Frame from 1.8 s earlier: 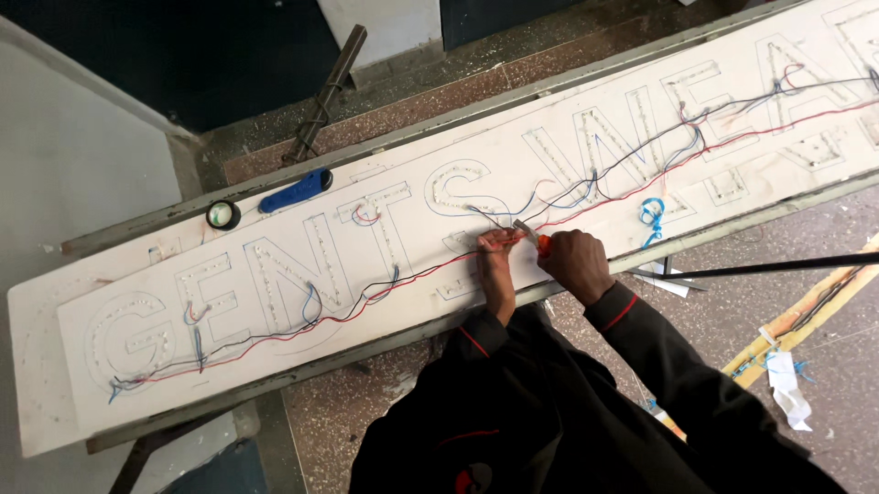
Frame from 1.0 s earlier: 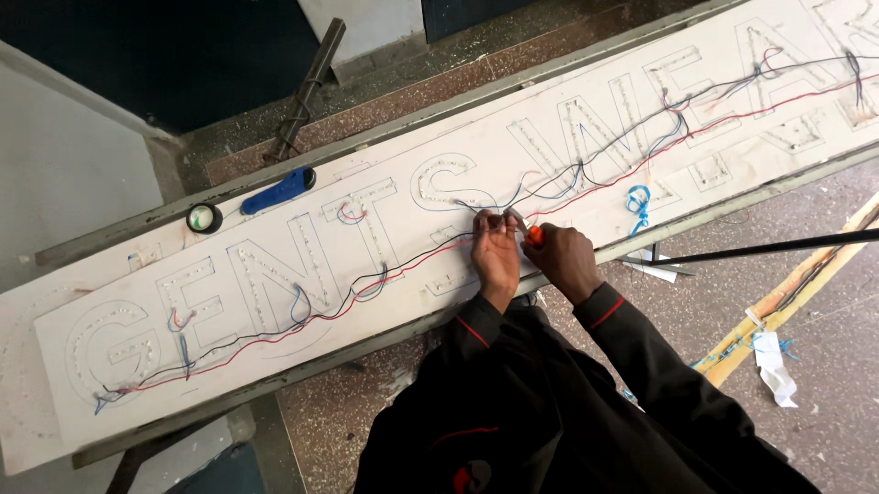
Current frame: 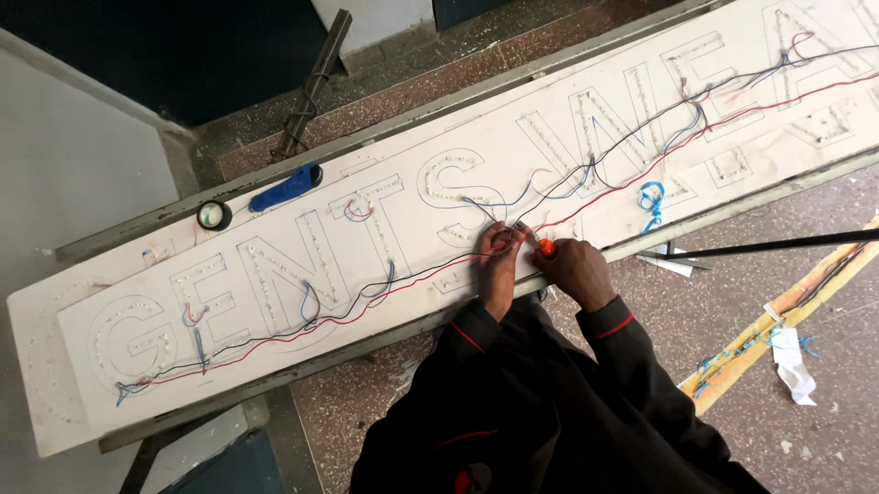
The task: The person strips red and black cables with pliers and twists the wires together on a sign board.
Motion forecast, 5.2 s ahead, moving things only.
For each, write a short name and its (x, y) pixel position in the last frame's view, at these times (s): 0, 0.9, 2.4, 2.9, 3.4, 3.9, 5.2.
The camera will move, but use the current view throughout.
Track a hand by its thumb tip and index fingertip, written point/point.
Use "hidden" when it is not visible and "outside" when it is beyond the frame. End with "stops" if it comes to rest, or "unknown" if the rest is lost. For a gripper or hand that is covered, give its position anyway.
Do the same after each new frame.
orange-handled pliers: (544, 246) (544, 246) (551, 212) (591, 238) (641, 197) stops
long red cable: (508, 246) (506, 247) (514, 215) (512, 232) (505, 248) (531, 238) (514, 215)
long black cable: (510, 226) (509, 228) (514, 202) (500, 225) (497, 230) (519, 233) (513, 218)
left hand: (518, 241)/(503, 220) (516, 241)/(507, 224) (488, 203)/(505, 205) (487, 217)/(492, 223) (486, 233)/(486, 230) (521, 233)/(518, 230) (519, 221)/(516, 216)
right hand: (532, 255)/(554, 265) (533, 258)/(553, 266) (555, 220)/(569, 215) (574, 244)/(593, 239) (638, 203)/(637, 186) (556, 246)/(542, 245) (535, 226)/(536, 222)

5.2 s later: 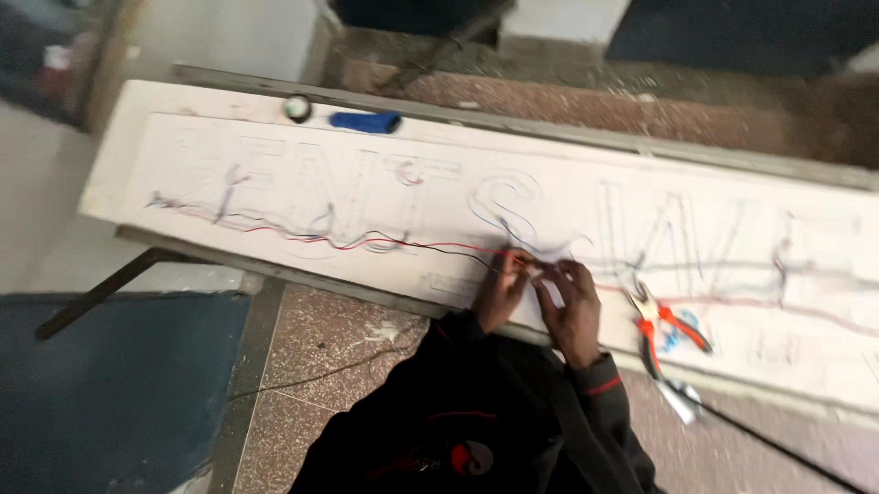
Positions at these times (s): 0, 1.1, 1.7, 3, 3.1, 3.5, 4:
left hand: (530, 268)/(532, 262) (534, 282)/(535, 278) (536, 282)/(531, 269) (531, 282)/(530, 280) stops
right hand: (538, 281)/(541, 279) (545, 275)/(547, 278) (538, 275)/(538, 276) (523, 298)/(531, 281) (525, 294)/(533, 283) (524, 288)/(534, 281) (529, 285)/(536, 291)

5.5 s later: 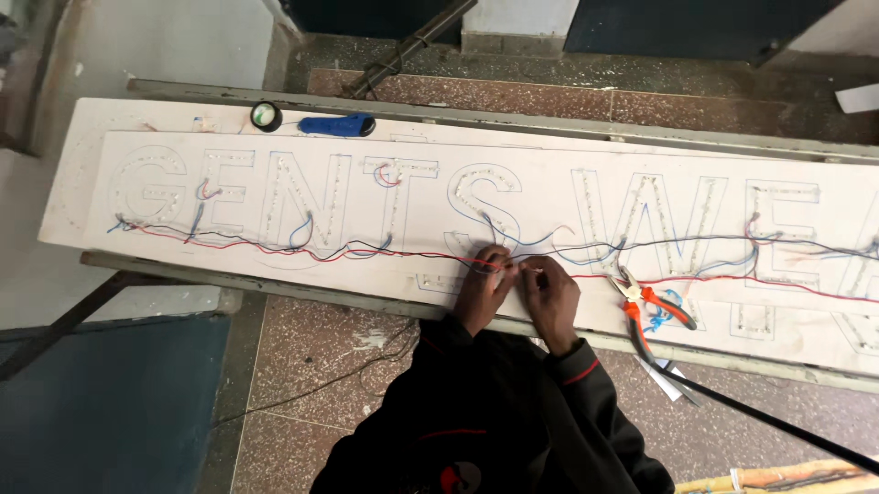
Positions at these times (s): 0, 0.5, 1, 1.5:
right hand: (524, 265)/(525, 268) (525, 261)/(529, 261) (525, 275)/(531, 260) (513, 283)/(528, 278)

